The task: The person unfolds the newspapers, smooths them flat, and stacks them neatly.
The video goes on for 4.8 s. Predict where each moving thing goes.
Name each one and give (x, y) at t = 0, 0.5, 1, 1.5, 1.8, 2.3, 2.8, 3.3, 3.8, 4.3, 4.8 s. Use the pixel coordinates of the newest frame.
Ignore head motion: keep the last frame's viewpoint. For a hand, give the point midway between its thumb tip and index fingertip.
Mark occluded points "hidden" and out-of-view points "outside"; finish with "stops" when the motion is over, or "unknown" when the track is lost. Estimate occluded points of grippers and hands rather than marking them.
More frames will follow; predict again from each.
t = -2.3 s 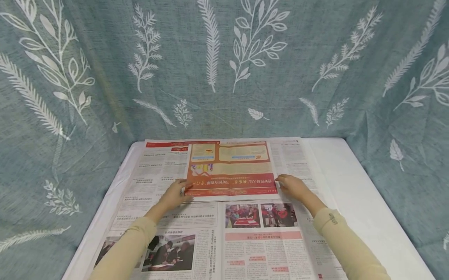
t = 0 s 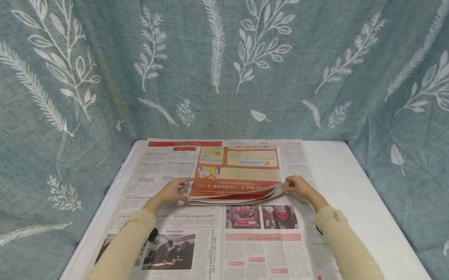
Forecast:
newspaper with red masthead and orange advert: (236, 175) (238, 175) (239, 175) (237, 179) (237, 181) (239, 188) (240, 190) (240, 193) (241, 192) (243, 195) (244, 196)
right hand: (274, 187) (275, 187) (271, 186) (272, 181) (271, 178) (272, 178) (271, 177) (271, 177) (269, 179) (273, 174) (271, 172)

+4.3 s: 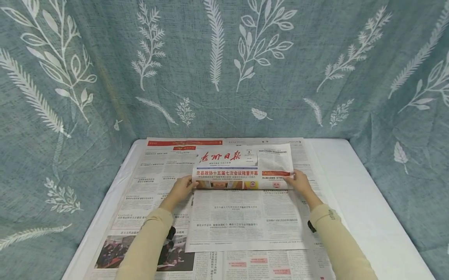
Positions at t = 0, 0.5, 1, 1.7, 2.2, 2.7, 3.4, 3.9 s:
newspaper with red masthead and orange advert: (243, 194) (245, 196) (244, 199) (245, 203) (245, 203) (249, 203) stops
left hand: (190, 180) (188, 177) (192, 178) (199, 174) (218, 196) (222, 195) stops
right hand: (274, 173) (272, 171) (277, 171) (262, 172) (257, 183) (263, 184) (264, 185) (267, 184)

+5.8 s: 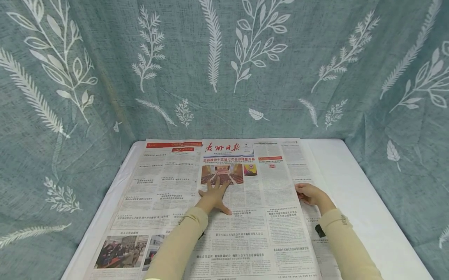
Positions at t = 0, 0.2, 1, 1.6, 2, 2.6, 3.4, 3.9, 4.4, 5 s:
left hand: (221, 195) (224, 197) (274, 209) (280, 214) (278, 209) (279, 206) unknown
right hand: (280, 189) (281, 189) (280, 190) (281, 191) (282, 190) (281, 192) (281, 191) (281, 189) (280, 183) (279, 178)

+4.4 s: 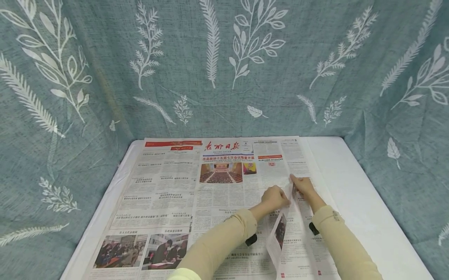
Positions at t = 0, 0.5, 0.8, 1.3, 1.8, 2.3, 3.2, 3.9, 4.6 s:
newspaper with red masthead and orange advert: (245, 201) (246, 200) (246, 199) (250, 208) (253, 205) (251, 204) (246, 204) (245, 203) (238, 202)
left hand: (276, 202) (271, 199) (265, 201) (250, 201) (236, 203) (228, 200) (208, 195) (204, 192) (185, 198)
right hand: (280, 181) (278, 177) (286, 182) (281, 186) (280, 187) (280, 188) (281, 186) (259, 186) (259, 186)

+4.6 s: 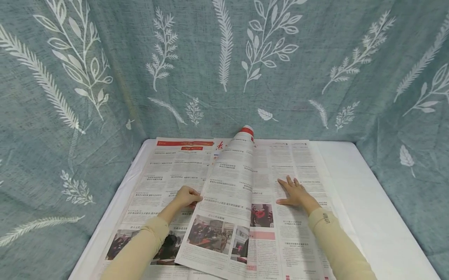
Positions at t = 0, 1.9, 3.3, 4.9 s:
newspaper with red masthead and orange advert: (246, 204) (223, 202) (230, 201) (231, 202)
left hand: (194, 197) (165, 179) unknown
right hand: (267, 189) (271, 188) (282, 191) (284, 193)

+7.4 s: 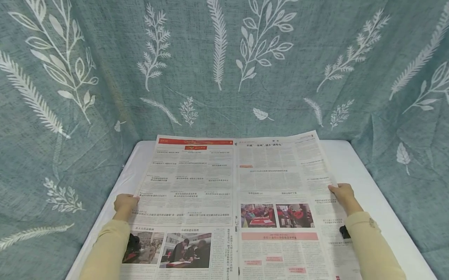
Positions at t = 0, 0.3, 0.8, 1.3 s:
left hand: (129, 197) (130, 197) (149, 182) (175, 210)
right hand: (320, 186) (321, 187) (312, 177) (294, 199)

